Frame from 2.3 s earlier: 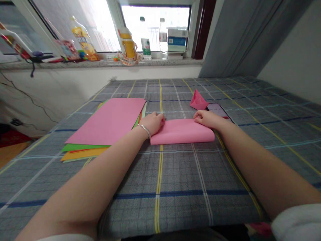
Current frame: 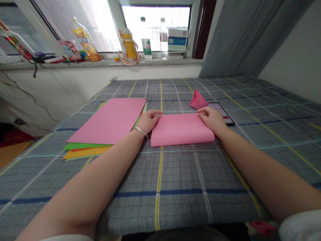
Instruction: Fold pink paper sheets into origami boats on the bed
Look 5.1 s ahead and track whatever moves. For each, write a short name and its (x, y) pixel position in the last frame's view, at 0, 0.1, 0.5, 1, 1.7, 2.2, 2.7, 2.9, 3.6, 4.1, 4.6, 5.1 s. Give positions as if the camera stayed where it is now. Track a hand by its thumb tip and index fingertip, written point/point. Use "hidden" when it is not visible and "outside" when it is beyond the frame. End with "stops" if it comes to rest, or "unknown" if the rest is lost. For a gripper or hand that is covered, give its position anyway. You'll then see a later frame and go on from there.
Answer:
left hand: (161, 116)/(162, 115) (161, 117)/(163, 115) (161, 117)/(162, 115) (160, 120)/(162, 120) (168, 123)/(173, 121) (175, 127)/(174, 121) (176, 129)/(180, 121) (179, 133)/(180, 121) (179, 133)/(178, 120) (181, 143)/(178, 120) (179, 147)/(177, 122) (175, 147)/(170, 123)
right hand: (198, 115)/(197, 113) (199, 114)/(197, 113) (198, 114)/(197, 113) (196, 116)/(194, 116) (196, 116)/(194, 116) (196, 115)/(194, 116) (196, 116)/(194, 116) (197, 115)/(195, 114) (179, 134)/(177, 119) (180, 144)/(178, 119) (184, 146)/(180, 121) (193, 147)/(189, 122)

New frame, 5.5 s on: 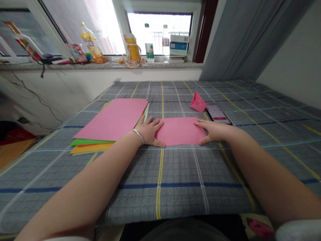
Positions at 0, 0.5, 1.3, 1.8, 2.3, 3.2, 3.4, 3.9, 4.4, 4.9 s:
folded pink paper sheet: (180, 131) (180, 131) (179, 125) (179, 124) (178, 121) stops
left hand: (166, 146)/(164, 123) (158, 146)/(160, 123) (179, 139)/(178, 137) (180, 137)/(180, 136) (176, 129)/(175, 129) (176, 131)/(177, 130) (181, 134)/(177, 133) (176, 131)/(173, 132) (172, 129)/(171, 130) (170, 127)/(170, 129)
right hand: (200, 145)/(194, 123) (205, 144)/(197, 127) (185, 137)/(184, 137) (185, 135)/(184, 136) (192, 128)/(192, 128) (183, 133)/(186, 133) (180, 134)/(184, 134) (182, 134)/(186, 135) (186, 132)/(186, 132) (190, 131)/(191, 132)

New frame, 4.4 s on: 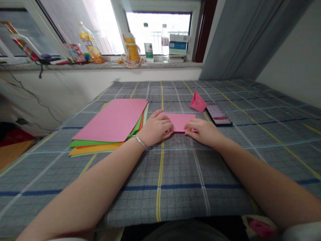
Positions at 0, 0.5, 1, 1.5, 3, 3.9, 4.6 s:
left hand: (172, 130)/(171, 130) (170, 128)/(170, 129) (162, 126)/(161, 127) (155, 129)/(156, 130) (164, 130)/(161, 122) (157, 122)/(157, 114) (162, 117)/(156, 109)
right hand: (186, 133)/(186, 133) (190, 131)/(191, 132) (194, 132)/(199, 133) (194, 135)/(197, 135) (199, 127)/(201, 124) (199, 127)/(194, 123) (194, 124)/(192, 125)

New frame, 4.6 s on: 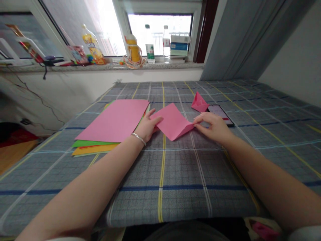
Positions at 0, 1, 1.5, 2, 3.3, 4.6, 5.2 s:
folded pink paper sheet: (173, 123) (189, 130) (190, 127) (189, 128) (186, 127) stops
left hand: (164, 118)/(157, 110) (183, 131)/(189, 126) (183, 137)/(187, 138) (180, 127)/(186, 123) (173, 116)/(174, 114) (172, 117)/(168, 115) (172, 117)/(168, 114)
right hand: (196, 125)/(194, 125) (194, 122)/(196, 124) (197, 119)/(199, 122) (196, 119)/(198, 122) (194, 119)/(197, 112) (195, 118)/(197, 113) (195, 118)/(196, 115)

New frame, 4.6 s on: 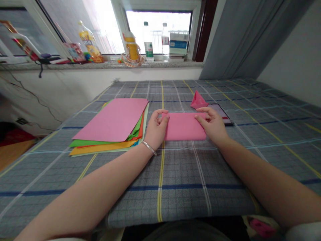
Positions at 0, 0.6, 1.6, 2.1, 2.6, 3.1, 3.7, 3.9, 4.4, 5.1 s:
folded pink paper sheet: (185, 127) (184, 126) (182, 127) (182, 131) (183, 132) stops
left hand: (171, 116)/(167, 114) (171, 116)/(167, 113) (168, 117)/(168, 114) (167, 122)/(168, 122) (167, 125)/(167, 125) (166, 125)/(170, 123) (169, 127)/(175, 128) (170, 126)/(177, 127) (176, 130)/(175, 130) (183, 139)/(183, 125)
right hand: (194, 117)/(196, 112) (195, 117)/(195, 114) (193, 119)/(194, 116) (190, 124)/(191, 121) (191, 125)/(191, 124) (190, 125)/(189, 123) (192, 125)/(183, 126) (187, 128)/(182, 127) (181, 139)/(183, 128) (181, 143)/(182, 127)

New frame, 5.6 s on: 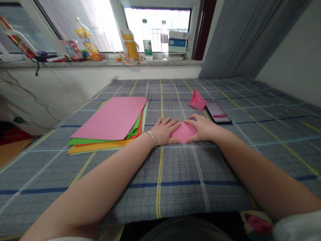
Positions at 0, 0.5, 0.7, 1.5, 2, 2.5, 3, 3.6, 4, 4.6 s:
folded pink paper sheet: (182, 133) (181, 132) (181, 132) (181, 132) (181, 128) (181, 126) (181, 125) (180, 122) (179, 122) (179, 124)
left hand: (180, 142)/(181, 123) (169, 144)/(171, 124) (166, 144)/(169, 123) (176, 145)/(176, 127) (180, 140)/(179, 138) (182, 136)/(179, 134) (177, 128)/(174, 128) (173, 123)/(171, 123) (181, 131)/(178, 130) (173, 126)/(171, 128)
right hand: (186, 143)/(184, 121) (194, 142)/(192, 121) (196, 141)/(193, 121) (188, 144)/(183, 127) (186, 138)/(186, 139) (186, 134)/(186, 136) (190, 130)/(190, 131) (186, 130)/(182, 119) (180, 131)/(177, 130) (185, 128)/(179, 126)

